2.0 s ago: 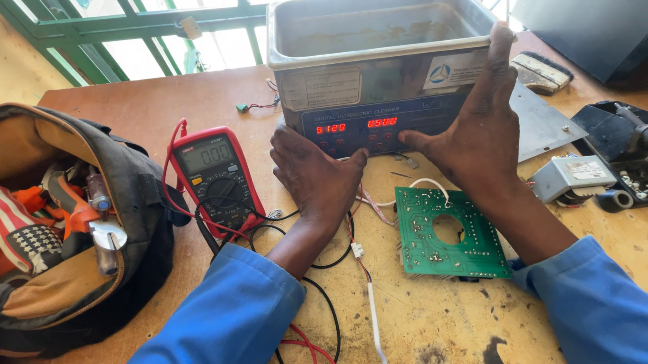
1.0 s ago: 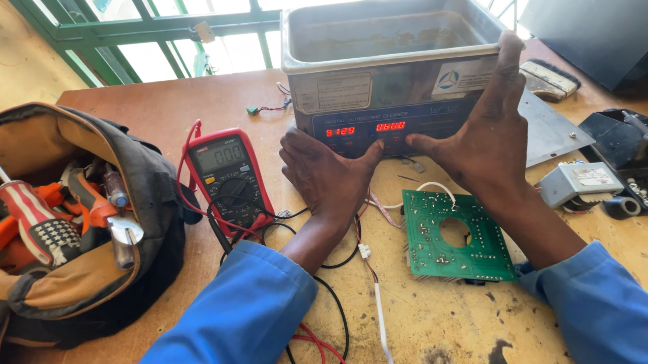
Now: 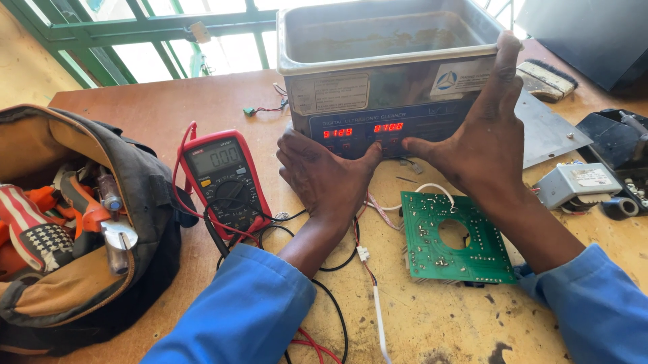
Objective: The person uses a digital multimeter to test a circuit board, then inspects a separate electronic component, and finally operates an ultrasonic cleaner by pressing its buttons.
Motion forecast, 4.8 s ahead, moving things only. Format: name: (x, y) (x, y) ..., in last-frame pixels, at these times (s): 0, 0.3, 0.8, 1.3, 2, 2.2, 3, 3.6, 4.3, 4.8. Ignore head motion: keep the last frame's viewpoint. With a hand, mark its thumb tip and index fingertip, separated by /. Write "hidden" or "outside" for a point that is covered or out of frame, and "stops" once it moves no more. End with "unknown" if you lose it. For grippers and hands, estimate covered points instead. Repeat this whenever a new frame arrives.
left hand: (381, 145)/(294, 134) (381, 145)/(296, 134) (381, 145)/(297, 135) (378, 147)/(300, 135) (372, 154)/(297, 136) stops

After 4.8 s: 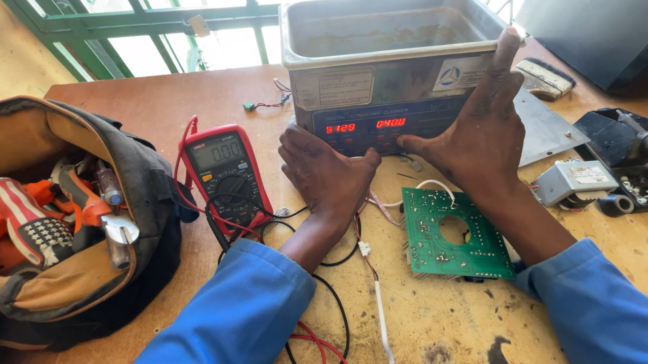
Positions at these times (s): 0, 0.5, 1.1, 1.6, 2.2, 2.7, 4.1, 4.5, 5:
left hand: (374, 153)/(301, 133) (365, 148)/(302, 133) (388, 148)/(293, 129) (388, 147)/(296, 127) (380, 151)/(295, 126) (372, 150)/(297, 127) (382, 138)/(302, 128) stops

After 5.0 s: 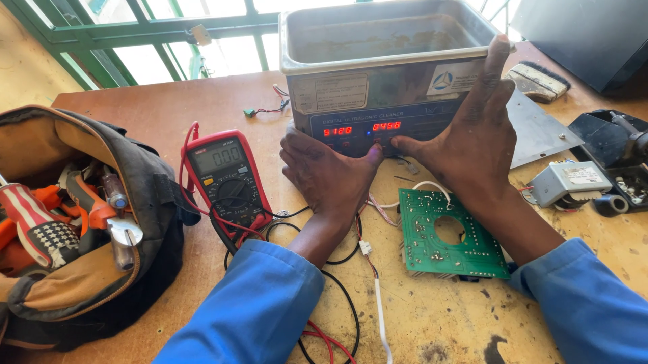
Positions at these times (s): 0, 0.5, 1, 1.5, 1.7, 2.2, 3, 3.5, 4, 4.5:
left hand: (380, 145)/(297, 132) (379, 148)/(298, 134) (374, 151)/(297, 133) (370, 153)/(303, 137) (362, 159)/(304, 137) (355, 174)/(302, 135) (340, 155)/(297, 124) stops
right hand: (387, 138)/(508, 40) (389, 140)/(508, 42) (393, 143)/(508, 41) (397, 143)/(508, 40) (397, 143)/(508, 42) (400, 143)/(508, 43) (401, 143)/(506, 44) (399, 144)/(506, 43) stops

